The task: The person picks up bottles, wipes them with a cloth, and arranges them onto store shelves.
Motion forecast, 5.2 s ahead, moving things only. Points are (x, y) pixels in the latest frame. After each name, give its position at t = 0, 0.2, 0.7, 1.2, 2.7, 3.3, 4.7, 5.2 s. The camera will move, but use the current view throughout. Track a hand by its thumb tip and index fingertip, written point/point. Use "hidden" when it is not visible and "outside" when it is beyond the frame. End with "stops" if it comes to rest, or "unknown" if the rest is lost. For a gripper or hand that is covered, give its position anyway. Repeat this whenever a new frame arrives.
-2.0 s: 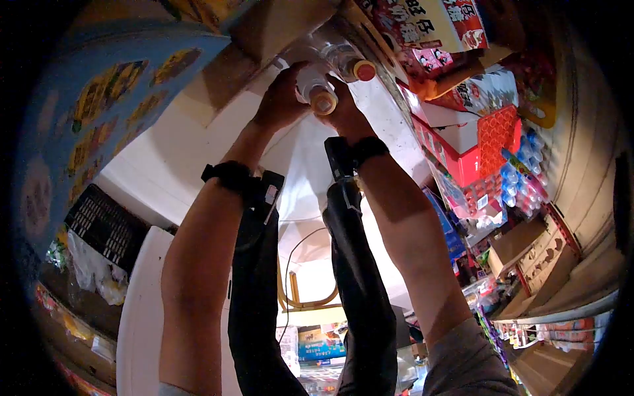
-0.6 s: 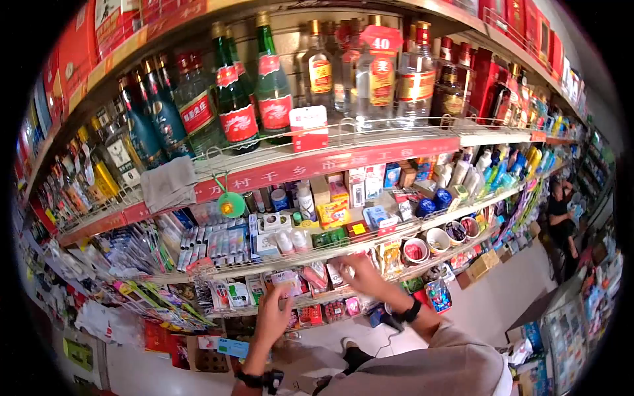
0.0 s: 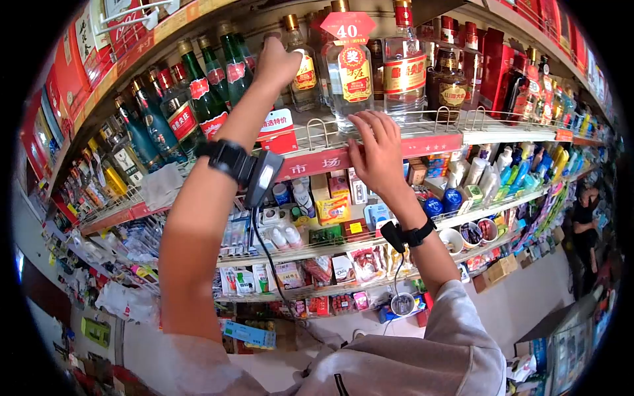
clear liquor bottle with yellow label: (301, 69) (301, 69) (302, 70) (302, 70) (206, 122) (241, 341) (270, 359) (294, 350)
left hand: (304, 54)/(286, 43) (307, 56)/(295, 53) (312, 67)/(301, 62) (317, 68)/(304, 58) (236, 148)/(199, 96) (247, 350)/(232, 331) (281, 370)/(266, 357) (303, 347)/(291, 348)

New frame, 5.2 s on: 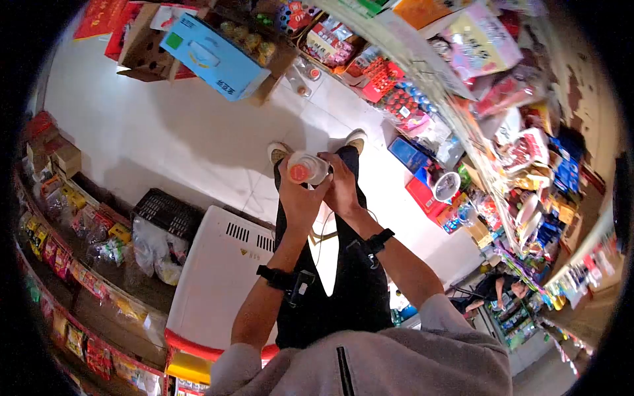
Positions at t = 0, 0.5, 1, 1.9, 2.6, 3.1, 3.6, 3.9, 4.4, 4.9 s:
clear liquor bottle with yellow label: (307, 168) (294, 124) (292, 102) stops
left hand: (333, 177)/(302, 157) (309, 127)/(296, 119) (302, 106)/(288, 92) (303, 103)/(286, 91) (275, 167)/(270, 165) (373, 225)/(371, 198) unknown
right hand: (317, 178)/(324, 156) (307, 129)/(310, 117) (303, 107)/(300, 100) (306, 103)/(302, 100) (343, 171)/(349, 173) (507, 248)/(516, 233) unknown

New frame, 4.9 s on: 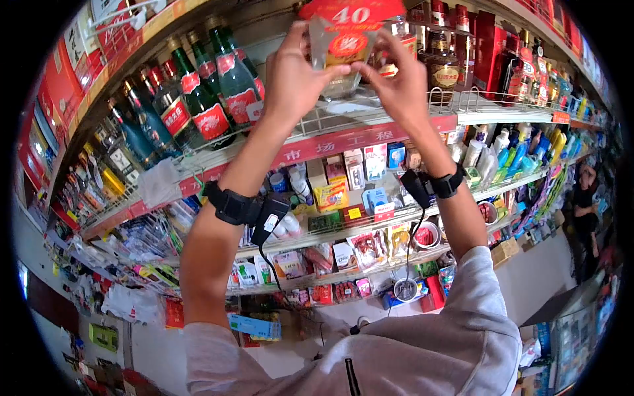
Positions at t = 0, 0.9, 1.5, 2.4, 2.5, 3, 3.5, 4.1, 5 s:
clear liquor bottle with red 40 tag: (343, 49) (325, 311) (332, 320) (324, 312) stops
left hand: (354, 69)/(327, 28) (314, 325)/(303, 313) (325, 325)/(329, 324) (323, 317)/(325, 314) (322, 316)/(324, 314) (333, 329)/(335, 329) (323, 359)/(320, 360) (312, 175)/(310, 163) (350, 63)/(346, 57)
right hand: (359, 65)/(375, 31) (342, 315)/(340, 312) (334, 320)/(335, 317) (326, 317)/(325, 310) (326, 316)/(326, 310) (338, 322)/(340, 318) (344, 313)/(342, 314) (353, 171)/(349, 161) (345, 60)/(357, 51)

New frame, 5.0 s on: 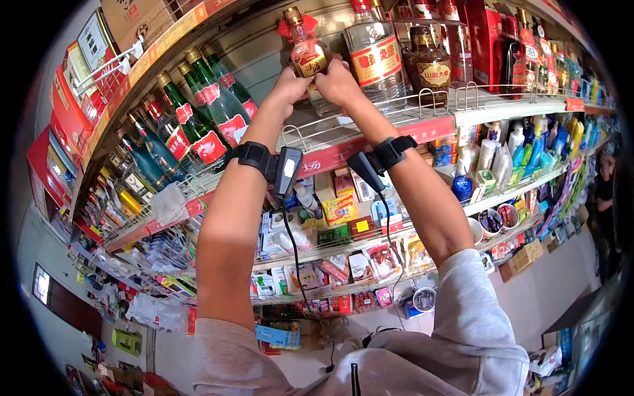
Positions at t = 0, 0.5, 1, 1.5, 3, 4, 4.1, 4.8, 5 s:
clear liquor bottle with yellow label: (310, 62) (308, 64) (291, 62) (260, 123) (346, 335) stops
left hand: (323, 77)/(321, 71) (323, 88)/(313, 69) (303, 82)/(294, 54) (261, 146)/(248, 103) (342, 337)/(344, 336) (353, 347)/(355, 349) (357, 358)/(357, 359) (302, 289)/(301, 288) (284, 233)/(283, 225)
right hand: (318, 74)/(333, 63) (316, 80)/(332, 59) (296, 74)/(313, 44) (251, 138)/(262, 65) (345, 336)/(345, 330) (363, 342)/(364, 337) (367, 345)/(370, 344) (329, 267)/(332, 263) (326, 194)/(323, 179)

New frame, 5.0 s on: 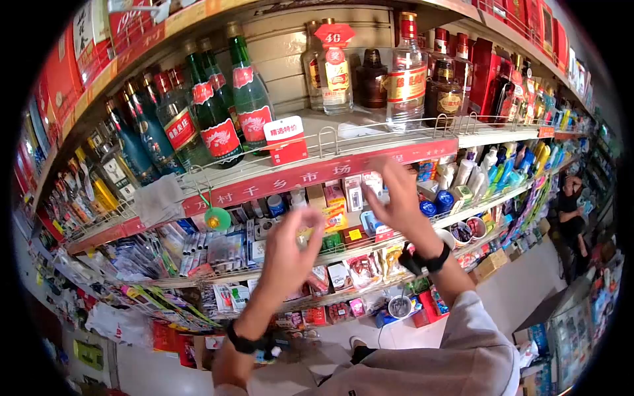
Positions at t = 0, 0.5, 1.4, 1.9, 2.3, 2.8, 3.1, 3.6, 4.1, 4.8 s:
clear liquor bottle with red 40 tag: (335, 73) (340, 72) (332, 69) (331, 72) (353, 62) (362, 107) (320, 289) (327, 365) (324, 360) (321, 355)
left hand: (323, 226)/(321, 217) (349, 68)/(337, 60) (346, 74)/(338, 67) (340, 87)/(326, 79) (372, 84)/(344, 56) (376, 161)/(365, 97) (317, 316)/(301, 295) (332, 365)/(325, 362) (324, 358)/(318, 356) (321, 354)/(316, 351)
right hand: (367, 188)/(370, 172) (344, 74)/(355, 67) (345, 71)/(361, 61) (343, 78)/(358, 55) (371, 75)/(391, 41) (382, 148)/(389, 85) (332, 321)/(324, 287) (325, 364)/(323, 360) (324, 361)/(323, 354) (319, 359)/(321, 350)

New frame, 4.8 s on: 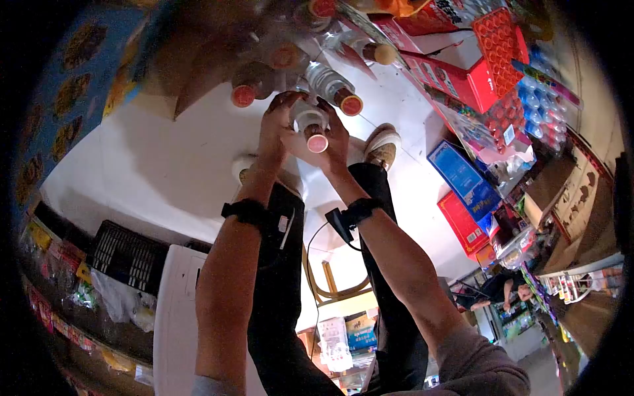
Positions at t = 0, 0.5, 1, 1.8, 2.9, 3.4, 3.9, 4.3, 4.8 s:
left hand: (317, 123)/(308, 94) (274, 245)/(261, 249) unknown
right hand: (295, 129)/(321, 103) (365, 217)/(370, 216) unknown

